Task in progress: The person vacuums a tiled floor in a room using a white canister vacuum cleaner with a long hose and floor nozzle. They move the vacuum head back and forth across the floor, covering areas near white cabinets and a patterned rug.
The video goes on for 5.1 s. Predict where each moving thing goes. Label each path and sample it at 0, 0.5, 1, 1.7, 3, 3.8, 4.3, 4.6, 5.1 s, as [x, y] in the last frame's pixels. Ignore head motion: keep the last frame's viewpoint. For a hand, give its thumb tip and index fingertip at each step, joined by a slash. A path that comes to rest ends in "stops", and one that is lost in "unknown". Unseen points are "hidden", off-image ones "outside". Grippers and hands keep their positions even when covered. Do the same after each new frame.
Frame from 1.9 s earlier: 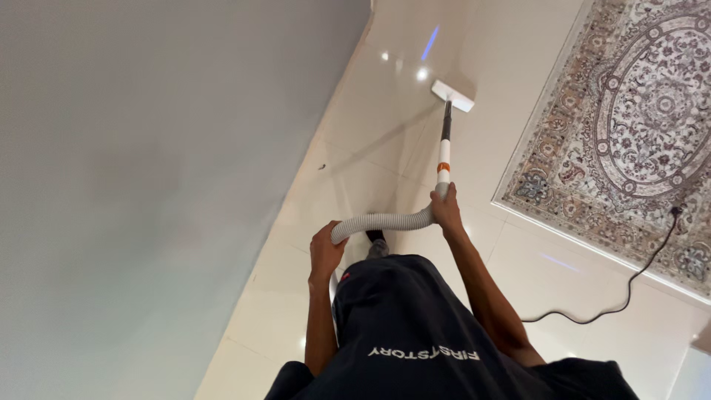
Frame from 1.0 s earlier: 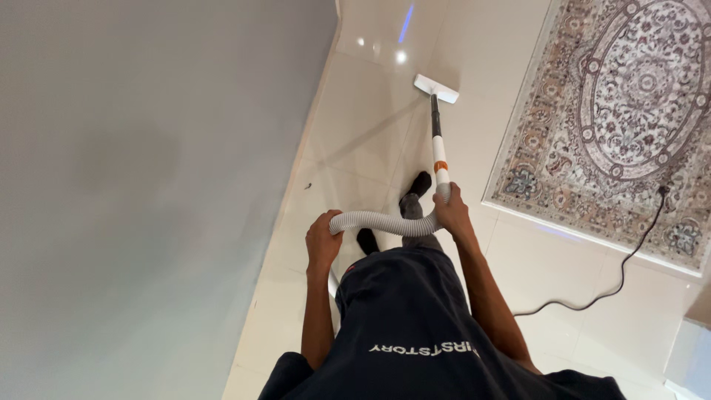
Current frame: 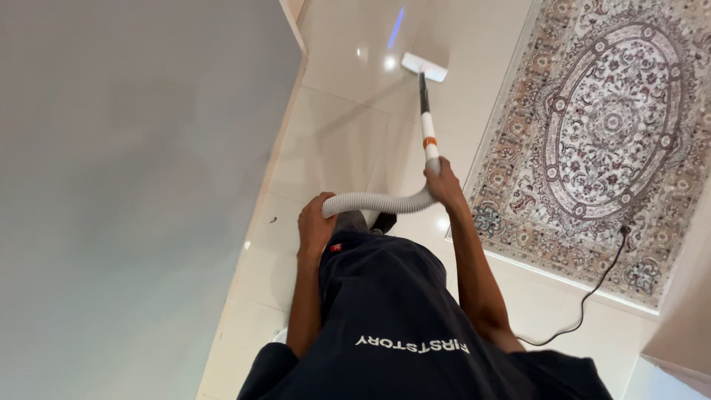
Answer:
vacuum wand with ribbed hose and floor nozzle: [430, 142] [442, 125] [447, 83] [440, 23] [467, 52] [478, 114] [520, 154] [522, 153] [548, 167]
white vacuum canister: [280, 337] hidden hidden [287, 234] [311, 309] [311, 309] [311, 309] [335, 309] [364, 307]
left hand: [336, 209]/[333, 196] [345, 187]/[342, 172] [357, 150]/[353, 140] [344, 107]/[338, 94] [433, 181]/[420, 169] [468, 243]/[451, 239] [502, 265]/[490, 263] [533, 266]/[517, 272] [599, 281]/[583, 290]
right hand: [429, 169]/[441, 157] [433, 155]/[450, 143] [438, 119]/[455, 108] [432, 56]/[448, 48] [466, 87]/[467, 76] [469, 139]/[461, 123] [526, 178]/[512, 157] [518, 175]/[500, 150] [570, 183]/[538, 157]

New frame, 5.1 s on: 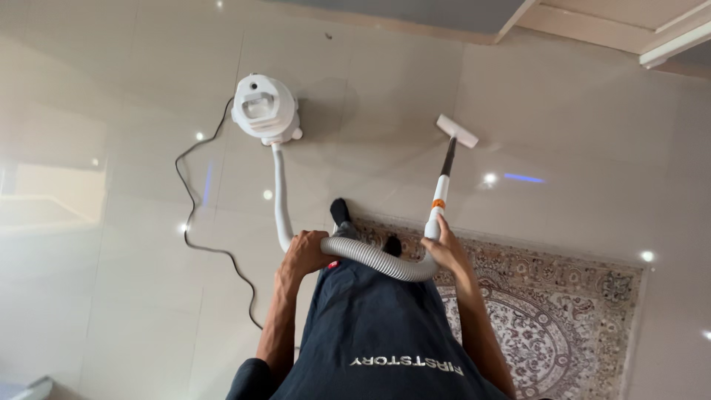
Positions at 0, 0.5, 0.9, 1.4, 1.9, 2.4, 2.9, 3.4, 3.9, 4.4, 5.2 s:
vacuum wand with ribbed hose and floor nozzle: [438, 204] [471, 227] [478, 189] [481, 142] [487, 117] [507, 86] [490, 55] [430, 22] [375, 9] outside outside
white vacuum canister: [264, 108] [305, 159] [321, 191] [323, 199] [331, 192] [331, 192] [331, 192] [331, 192] [331, 192] [331, 192] [307, 186]
left hand: [340, 257]/[329, 248] [392, 294]/[377, 278] [409, 256]/[396, 230] [414, 204]/[401, 186] [449, 196]/[434, 183] [502, 182]/[482, 176] [492, 145]/[475, 138] [438, 114]/[422, 116] [405, 101]/[392, 108] [397, 50]/[385, 61] outside/[324, 3]
right hand: [423, 242]/[442, 214] [464, 266]/[472, 231] [467, 210]/[479, 198] [484, 175]/[492, 159] [508, 146]/[502, 126] [543, 108]/[524, 89] [530, 67]/[506, 54] [469, 31]/[446, 24] [400, 21]/[399, 33] outside outside

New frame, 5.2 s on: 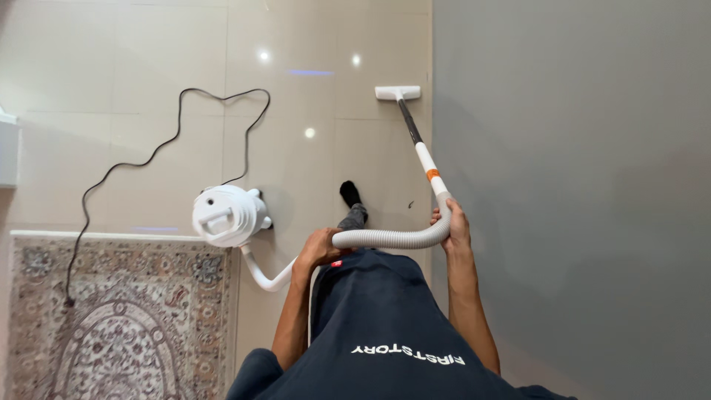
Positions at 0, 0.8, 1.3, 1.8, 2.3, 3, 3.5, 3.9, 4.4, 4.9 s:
vacuum wand with ribbed hose and floor nozzle: [432, 174] [431, 58] outside outside outside outside outside outside outside outside
white vacuum canister: [229, 216] [222, 192] [225, 154] [252, 128] [254, 96] [252, 30] outside outside outside outside
left hand: [354, 251]/[345, 240] [366, 135]/[357, 132] [372, 39]/[368, 39] outside outside outside outside outside outside outside
right hand: [450, 201]/[445, 199] [456, 89]/[448, 98] outside/[436, 5] outside outside outside outside outside outside outside

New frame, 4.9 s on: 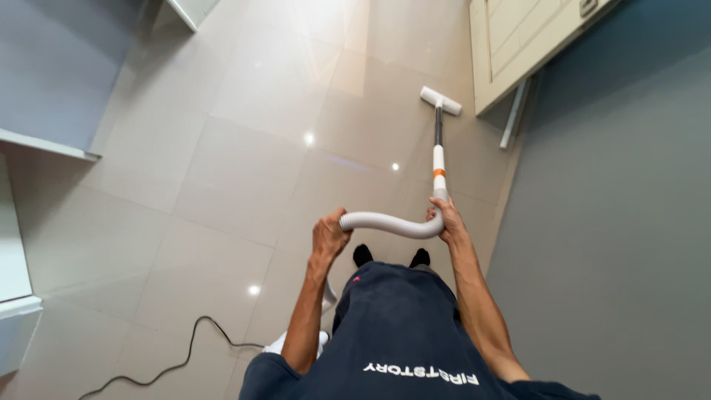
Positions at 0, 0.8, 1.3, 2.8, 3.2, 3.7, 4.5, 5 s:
vacuum wand with ribbed hose and floor nozzle: [439, 173] [446, 116] [455, 75] [390, 24] [392, 26] [416, 35] [453, 81] [447, 68]
white vacuum canister: [278, 347] [291, 328] [305, 302] [300, 228] stops
left hand: [351, 223]/[346, 216] [366, 194]/[361, 187] [386, 159]/[378, 150] [300, 56]/[297, 48] [306, 68]/[304, 60] [334, 80]/[334, 72] [387, 128]/[385, 115] [379, 123]/[374, 109]
right hand: [431, 198]/[437, 189] [445, 138]/[443, 139] [452, 101]/[449, 102] [398, 61]/[396, 70] [392, 66]/[408, 60] [416, 73]/[431, 63] [458, 122]/[465, 109] [451, 107]/[456, 93]

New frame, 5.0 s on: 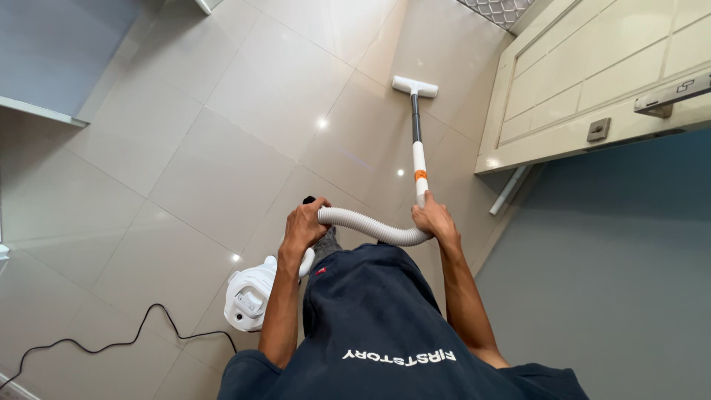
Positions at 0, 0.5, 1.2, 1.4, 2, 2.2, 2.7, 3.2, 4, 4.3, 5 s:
vacuum wand with ribbed hose and floor nozzle: [420, 176] [395, 156] [357, 105] [358, 102] [384, 86] [394, 101] [425, 88] [428, 97] [359, 126] [344, 125] [348, 123]
left hand: [329, 223]/[328, 207] [297, 192]/[298, 176] [247, 147]/[248, 134] [250, 143]/[249, 131] [286, 144]/[282, 130] [298, 149]/[293, 135] [338, 148]/[333, 135] [331, 150]/[328, 138] [251, 153]/[249, 141] [234, 153]/[233, 142] [235, 150]/[233, 141]
right hand: [418, 209]/[431, 192] [393, 189]/[409, 173] [350, 135]/[370, 127] [352, 131]/[370, 124] [378, 116]/[391, 104] [394, 134]/[405, 117] [434, 123]/[438, 105] [425, 132]/[437, 113] [353, 158]/[376, 144] [337, 156]/[362, 143] [346, 152]/[366, 146]

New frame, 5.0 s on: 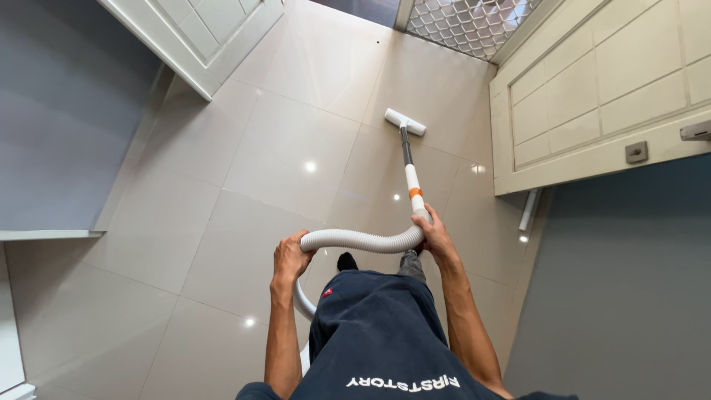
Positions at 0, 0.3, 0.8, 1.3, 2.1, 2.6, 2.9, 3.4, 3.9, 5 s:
vacuum wand with ribbed hose and floor nozzle: [414, 193] [427, 186] [442, 182] [454, 176] [490, 159] [496, 153] [499, 154] [486, 163] [429, 171] [405, 163]
left hand: [316, 246]/[311, 237] [331, 244]/[327, 236] [351, 238]/[346, 229] [365, 232]/[360, 222] [404, 221]/[398, 212] [415, 221]/[408, 211] [414, 219]/[407, 209] [398, 218]/[394, 207] [337, 220]/[335, 202] [312, 218]/[310, 208]
right hand: [415, 220]/[425, 207] [429, 209]/[433, 195] [448, 199]/[443, 195] [456, 195]/[452, 189] [490, 177]/[477, 182] [489, 172]/[481, 172] [494, 174]/[487, 167] [478, 185]/[476, 178] [426, 193]/[426, 188] [398, 188]/[402, 185]

